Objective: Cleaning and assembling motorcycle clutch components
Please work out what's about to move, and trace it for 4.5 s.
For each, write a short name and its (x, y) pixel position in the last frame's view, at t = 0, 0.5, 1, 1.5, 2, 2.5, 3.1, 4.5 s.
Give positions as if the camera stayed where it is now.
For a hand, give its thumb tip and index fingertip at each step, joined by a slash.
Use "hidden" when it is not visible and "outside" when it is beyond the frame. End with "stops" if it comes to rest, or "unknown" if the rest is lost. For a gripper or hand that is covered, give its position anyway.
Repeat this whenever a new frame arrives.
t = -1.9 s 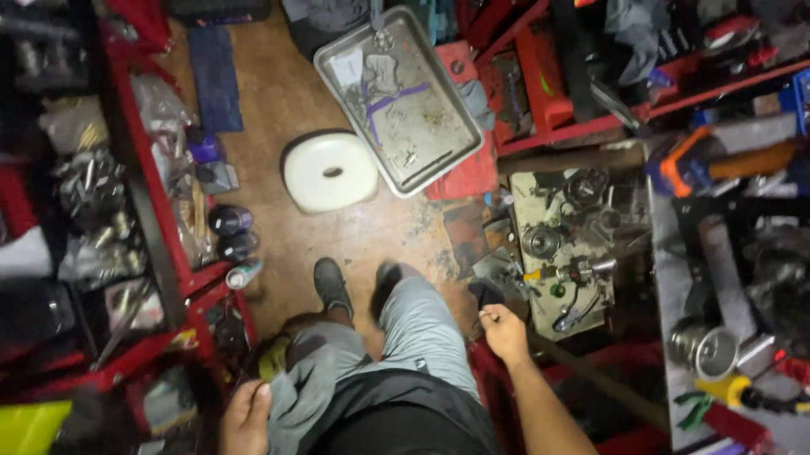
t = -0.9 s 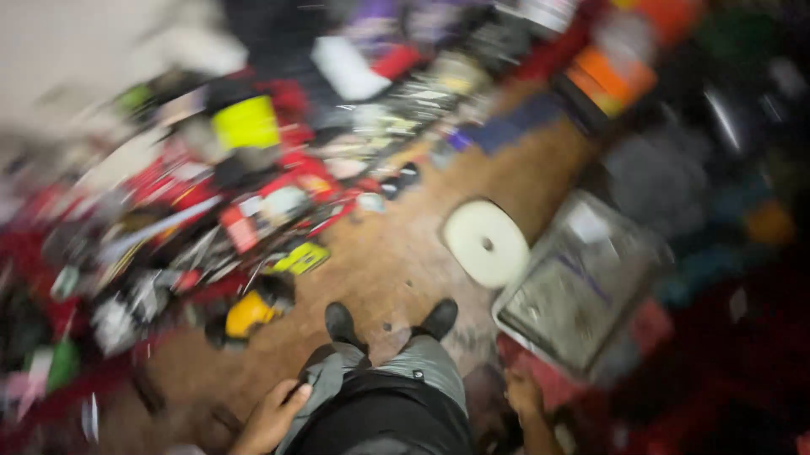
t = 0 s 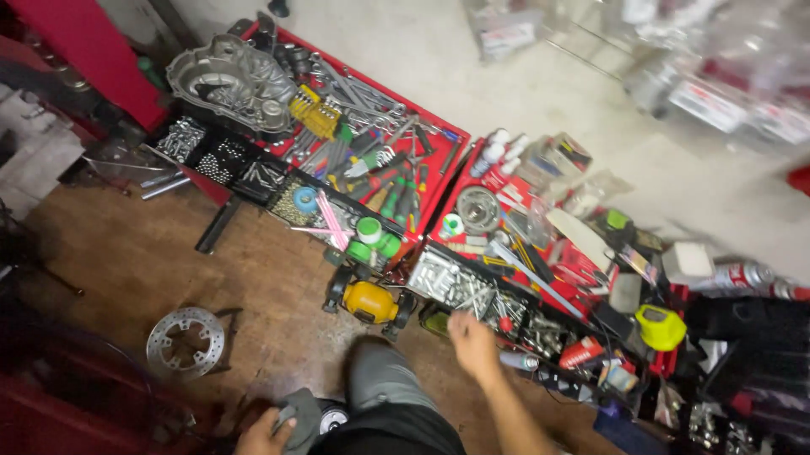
grey cloth rag: (299, 417) (251, 360) (200, 301) (147, 237) (139, 176) (135, 199) (117, 176) (139, 79)
small metal sleeve: hidden hidden hidden hidden hidden hidden (409, 149) (245, 104)
right hand: (451, 323)/(451, 327) (434, 158)/(437, 157) (406, 149)/(411, 146) (400, 138)/(409, 140) (410, 140)/(416, 138) (405, 145)/(408, 143) (403, 152)/(404, 149) (245, 100)/(250, 104)

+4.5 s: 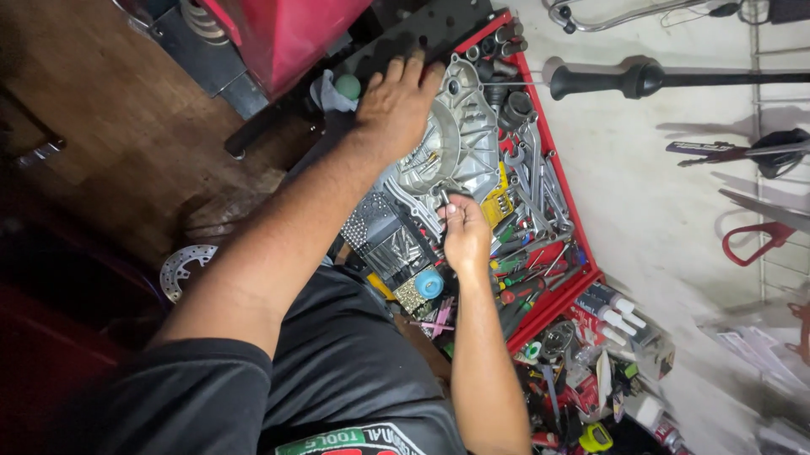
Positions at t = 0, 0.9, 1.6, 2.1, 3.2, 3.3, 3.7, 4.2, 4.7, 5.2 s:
grey cloth rag: (329, 95) (344, 140) (344, 140) (344, 140) (402, 143) (412, 179) (380, 277) (365, 324) (364, 319) (340, 291)
small metal sleeve: (447, 202) (445, 195) (444, 197) (504, 192) (483, 282) (496, 318) (549, 409) (545, 447) hidden hidden
left hand: (410, 113)/(437, 68) (425, 229)/(411, 205) (419, 218)/(412, 207) (406, 225)/(406, 200) (385, 147)/(385, 136) (389, 174)/(389, 159) (361, 264)/(361, 248) (350, 312)/(350, 300) (356, 304)/(356, 295) (332, 263)/(338, 250)
right hand: (453, 207)/(449, 200) (443, 202)/(439, 199) (442, 207)/(434, 203) (513, 197)/(509, 185) (477, 291)/(489, 277) (487, 326)/(499, 308) (548, 418)/(545, 396) outside/(539, 435) (588, 368)/(568, 346) (380, 329)/(391, 289)

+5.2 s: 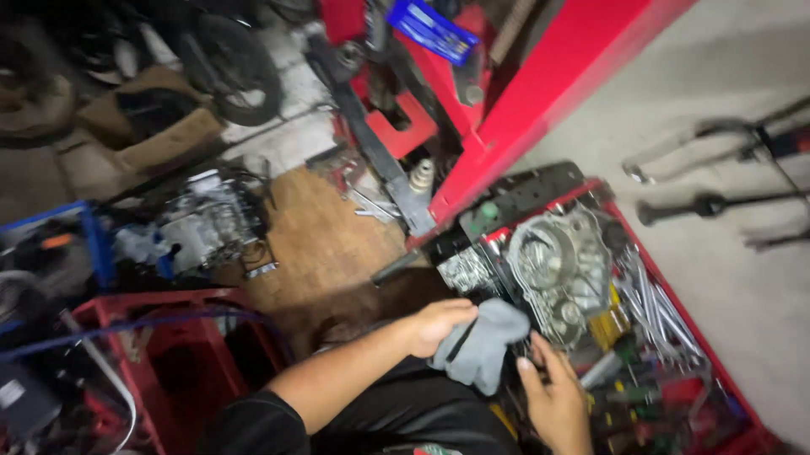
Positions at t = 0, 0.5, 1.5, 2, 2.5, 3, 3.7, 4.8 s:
grey cloth rag: (481, 344) (512, 359) (580, 368) (598, 380) stops
left hand: (480, 314)/(481, 313) (524, 356)/(509, 354) (551, 366)/(548, 352) (582, 385)/(595, 355) outside outside outside outside
right hand: (517, 367)/(525, 338) (497, 374)/(506, 369) outside outside outside outside outside outside

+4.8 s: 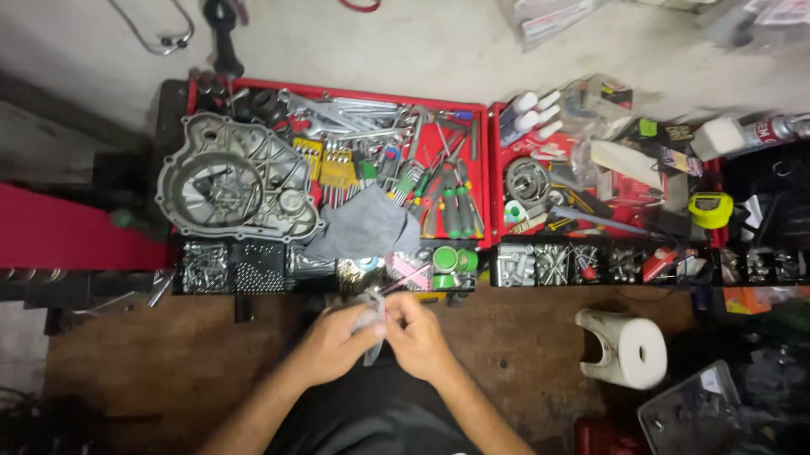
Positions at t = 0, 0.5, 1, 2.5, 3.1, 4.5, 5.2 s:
small clear Yamaha parts bag: (372, 321) (376, 323) (366, 304) hidden hidden hidden hidden
left hand: (383, 326)/(373, 331) (356, 322)/(346, 323) (326, 316)/(328, 306) unknown
right hand: (382, 313)/(384, 312) (399, 335)/(402, 334) (374, 316)/(359, 311) (280, 213)/(282, 206) (262, 210)/(269, 208) (343, 196)/(346, 196) (314, 210)/(317, 205)

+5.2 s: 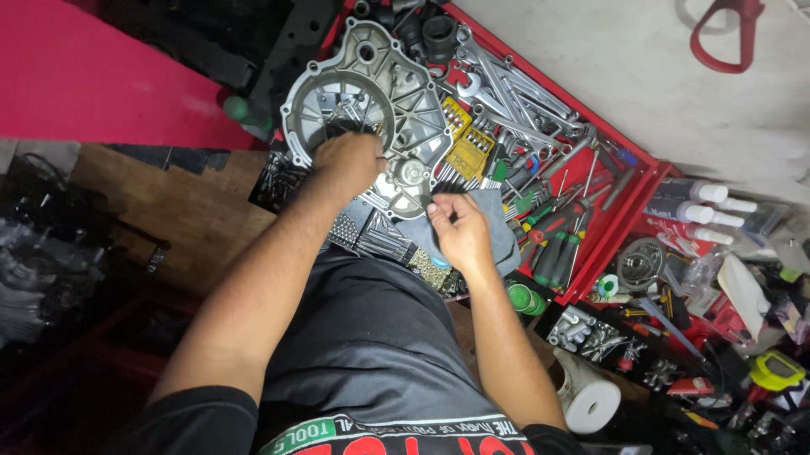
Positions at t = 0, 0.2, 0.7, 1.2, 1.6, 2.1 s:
small metal sleeve: hidden hidden hidden (360, 199) (368, 249) (430, 303)
left hand: (384, 163)/(383, 161) (388, 161)/(387, 158) (381, 171)/(379, 170) (379, 210)/(385, 192) (380, 264)/(388, 248) (424, 311)/(432, 298)
right hand: (430, 208)/(434, 201) (431, 211)/(435, 204) (441, 235)/(446, 229) (437, 299)/(455, 293) (417, 330)/(434, 325) (436, 380)/(443, 373)

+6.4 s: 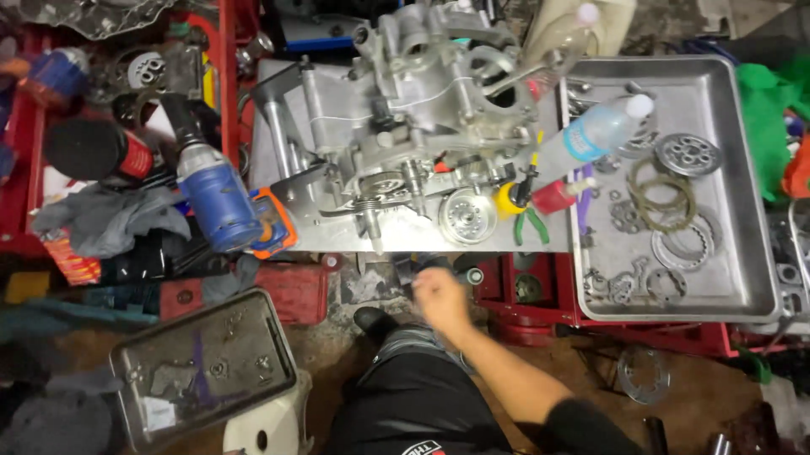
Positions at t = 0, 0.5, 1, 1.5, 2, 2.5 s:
small metal sleeve: hidden hidden outside (292, 432) (296, 441) (296, 438)
yellow oil can: (513, 197) (511, 198) (486, 281) outside outside outside
right hand: (420, 283)/(420, 280) (506, 195)/(520, 185) unknown

